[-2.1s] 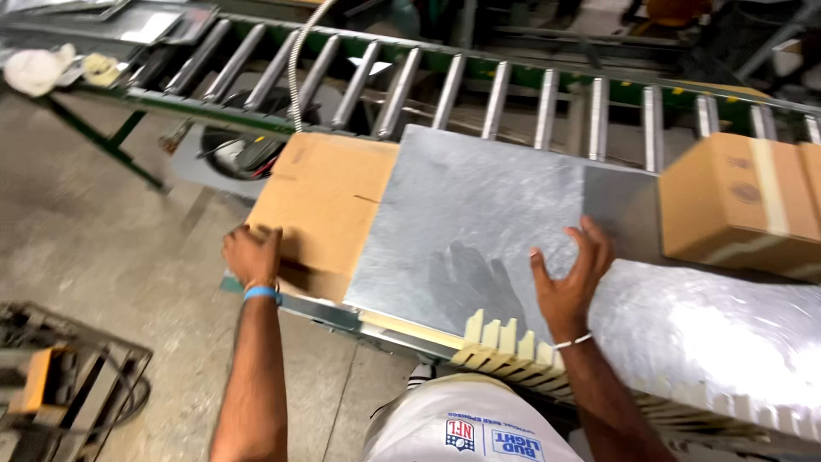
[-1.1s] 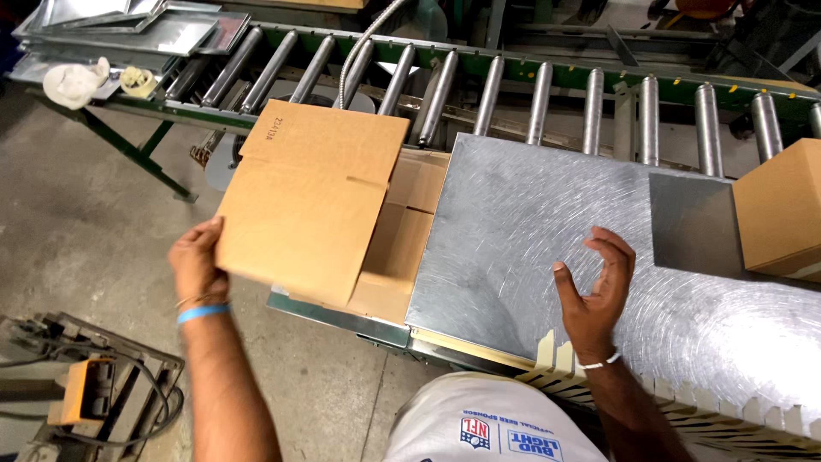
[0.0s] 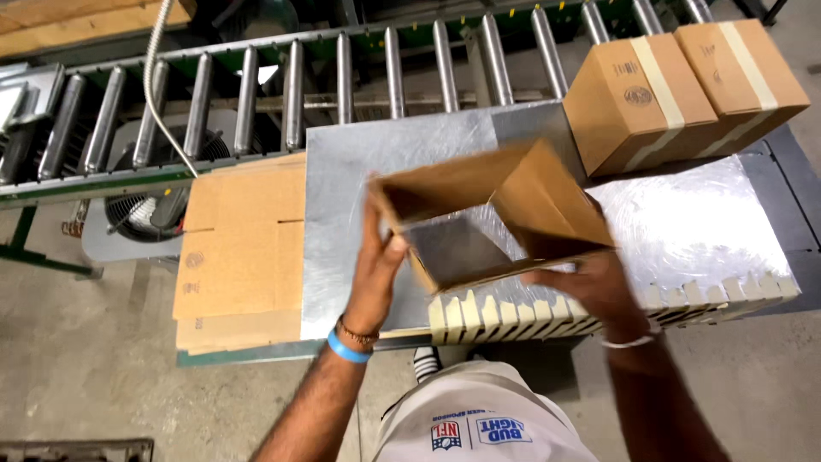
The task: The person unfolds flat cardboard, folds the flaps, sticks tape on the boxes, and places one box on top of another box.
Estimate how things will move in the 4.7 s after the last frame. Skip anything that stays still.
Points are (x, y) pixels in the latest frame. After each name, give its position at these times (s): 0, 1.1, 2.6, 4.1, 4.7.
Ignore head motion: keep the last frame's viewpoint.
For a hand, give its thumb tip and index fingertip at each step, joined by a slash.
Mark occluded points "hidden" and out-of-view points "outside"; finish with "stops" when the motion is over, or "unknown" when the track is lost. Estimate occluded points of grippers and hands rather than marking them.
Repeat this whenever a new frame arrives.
brown cardboard box: (490, 218) (488, 198) (481, 191) (478, 191) (472, 192)
strip of masking tape: (437, 318) (437, 318) (444, 321) (447, 406) (422, 380)
left hand: (406, 228)/(361, 173) (462, 197)/(458, 152) (441, 298)/(434, 295) (453, 434)/(454, 434) (417, 317)/(415, 323)
right hand: (531, 272)/(551, 220) (523, 195)/(519, 151) (526, 179)/(505, 148) (522, 184)/(505, 151) (527, 193)/(495, 152)

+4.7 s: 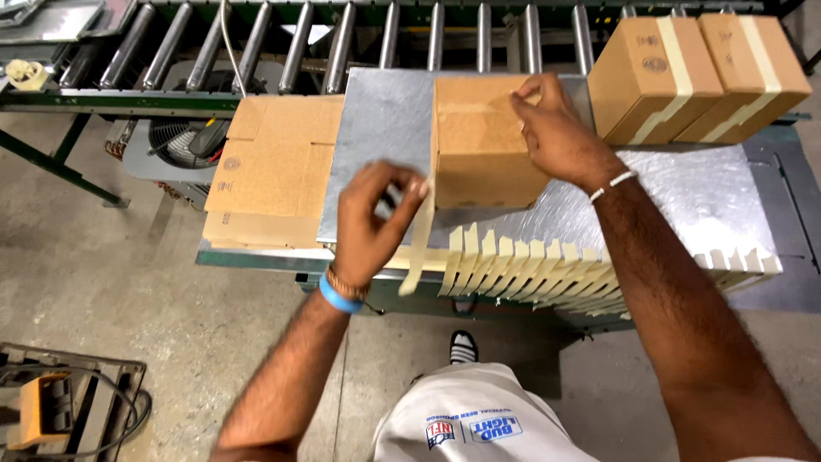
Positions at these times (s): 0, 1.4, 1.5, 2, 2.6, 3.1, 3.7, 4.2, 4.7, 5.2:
brown cardboard box: (488, 141) (498, 130) (498, 133) (500, 128) (496, 126) (498, 143) (496, 141) (497, 144) (499, 146) (499, 135)
strip of masking tape: (419, 237) (501, 128) (503, 133) (506, 126) (528, 99) (489, 129) (498, 110) (508, 120) (509, 129) (518, 126)
left hand: (424, 186)/(421, 193) (516, 146)/(502, 118) (498, 156)/(488, 134) (440, 161)/(440, 157) (499, 144)/(491, 139) (433, 155)/(434, 150) (419, 117)/(416, 110) (433, 122)/(431, 118) (427, 134)/(425, 147) (435, 107)/(425, 80)
right hand: (536, 133)/(513, 94) (520, 102)/(514, 101) (524, 102)/(520, 98) (527, 97)/(539, 81) (517, 117)/(530, 79) (531, 114)/(562, 72) (548, 103)/(580, 79) (555, 107)/(584, 88) stops

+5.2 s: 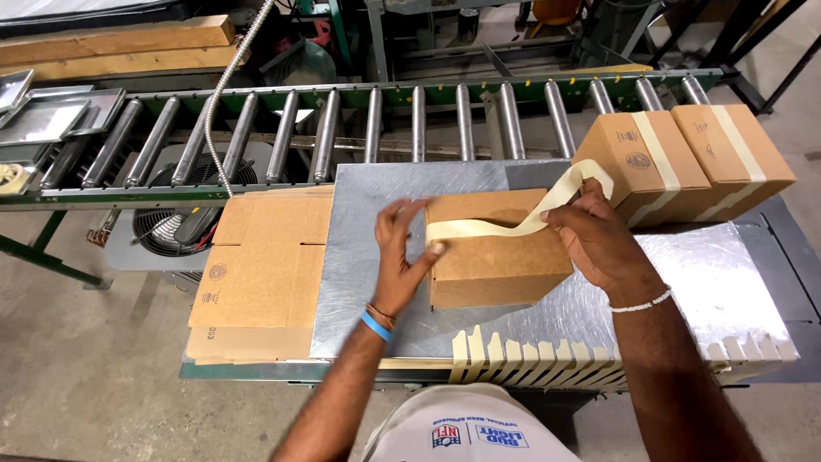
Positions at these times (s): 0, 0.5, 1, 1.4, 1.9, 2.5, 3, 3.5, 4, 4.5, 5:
brown cardboard box: (496, 248) (492, 249) (490, 251) (490, 250) (492, 251) (491, 252) (492, 252) (492, 249) (473, 237) stops
strip of masking tape: (513, 230) (531, 215) (525, 230) (508, 234) (525, 224) (519, 229) (501, 234) (502, 230) (469, 217) (485, 220) (482, 222)
left hand: (429, 231)/(415, 198) (447, 251)/(443, 213) (448, 252)/(442, 212) (449, 253)/(442, 213) (449, 252)/(441, 214) (448, 252)/(441, 216) (447, 251)/(442, 215) (541, 285)/(529, 223) (525, 278)/(541, 217) (468, 247)/(430, 197) (460, 243)/(421, 199)
right hand: (549, 217)/(571, 192) (606, 199)/(618, 205) (600, 216)/(605, 231) (579, 231)/(578, 238) (617, 208)/(614, 214) (608, 212)/(609, 224) (571, 231)/(566, 237) (571, 248)/(558, 241) (541, 232)/(534, 224) (541, 231)/(540, 231) (522, 263)/(514, 262)

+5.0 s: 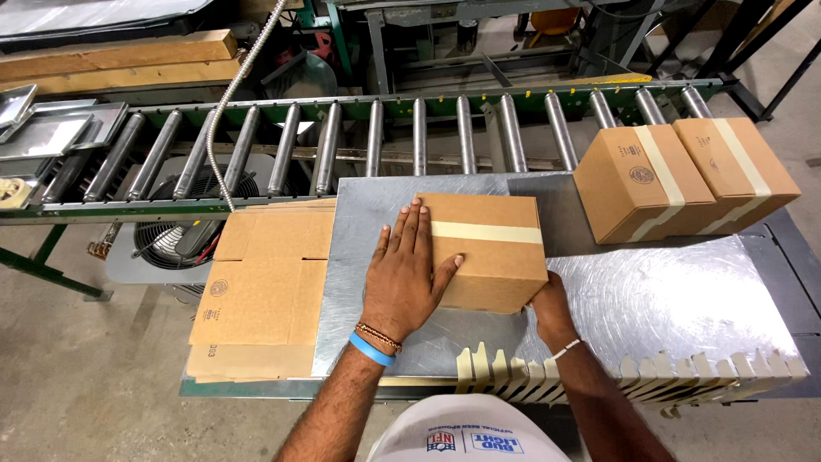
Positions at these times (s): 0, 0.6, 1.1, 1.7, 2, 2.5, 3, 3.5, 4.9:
brown cardboard box: (480, 252) (480, 252) (473, 241) (484, 267) (477, 257) (473, 259) (464, 257) stops
strip of masking tape: (485, 232) (488, 234) (474, 266) hidden hidden hidden hidden hidden hidden
strip of masking tape: (464, 368) (464, 368) (464, 368) (464, 368) (464, 368) (464, 368) (464, 368) (464, 368) (453, 414)
left hand: (464, 257)/(424, 211) (457, 254)/(433, 208) (439, 274)/(405, 229) (425, 267)/(411, 253) (437, 267)/(405, 237) (448, 270)/(453, 272) (448, 260)/(391, 222) (438, 266)/(432, 234) (432, 441)/(440, 429)
right hand: (526, 274)/(517, 273) (581, 241)/(553, 240) (544, 275)/(548, 237) (552, 270)/(561, 241) (529, 287)/(510, 252) (514, 259)/(518, 207) (489, 260)/(515, 179) (491, 258)/(478, 232) (489, 260)/(478, 232)

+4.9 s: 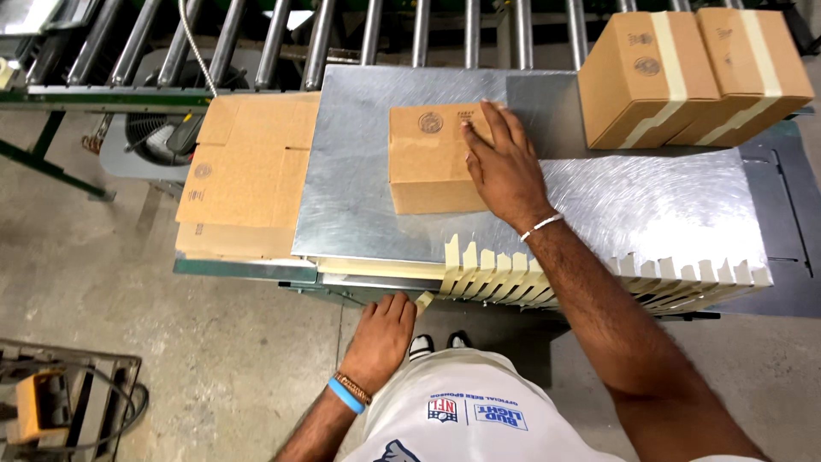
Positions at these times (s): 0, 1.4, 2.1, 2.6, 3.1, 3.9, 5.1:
strip of masking tape: (423, 302) (413, 323) (463, 182) (460, 159) (452, 148) (442, 133) (443, 132)
left hand: (401, 322)/(410, 314) (381, 316)/(399, 293) (444, 131)/(434, 115) (421, 91)/(412, 80) (449, 97)/(451, 72) (377, 128)/(366, 130) (387, 144)/(372, 149)
right hand: (470, 155)/(462, 124) (468, 160)/(459, 128) (474, 111)/(454, 127) (456, 152)/(469, 156) (476, 115)/(450, 123) (460, 133)/(481, 142) (460, 136)/(476, 141)

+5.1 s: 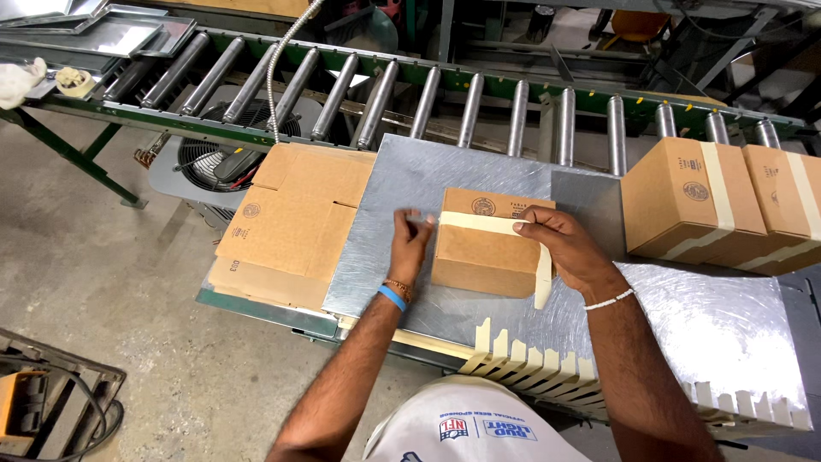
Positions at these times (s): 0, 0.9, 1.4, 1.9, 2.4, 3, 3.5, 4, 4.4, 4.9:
strip of masking tape: (500, 226) (515, 223) (520, 215) (493, 192) (514, 227) (500, 229) (487, 227) (497, 229) (495, 229) (495, 222)
left hand: (434, 218)/(418, 218) (463, 243)/(461, 211) (464, 243)/(458, 212) (462, 242)/(452, 214) (464, 242)/(457, 211) (472, 245)/(463, 200) (571, 284)/(551, 231) (478, 246)/(448, 207) (476, 246)/(450, 209) (470, 247)/(445, 209)
right hand: (515, 230)/(529, 238) (567, 231)/(586, 240) (567, 209)/(581, 228) (511, 170)/(527, 185) (561, 228)/(577, 239) (548, 237)/(562, 246) (544, 234)/(557, 246) (537, 233)/(543, 249) (544, 239)/(532, 245) (527, 252)/(544, 239)

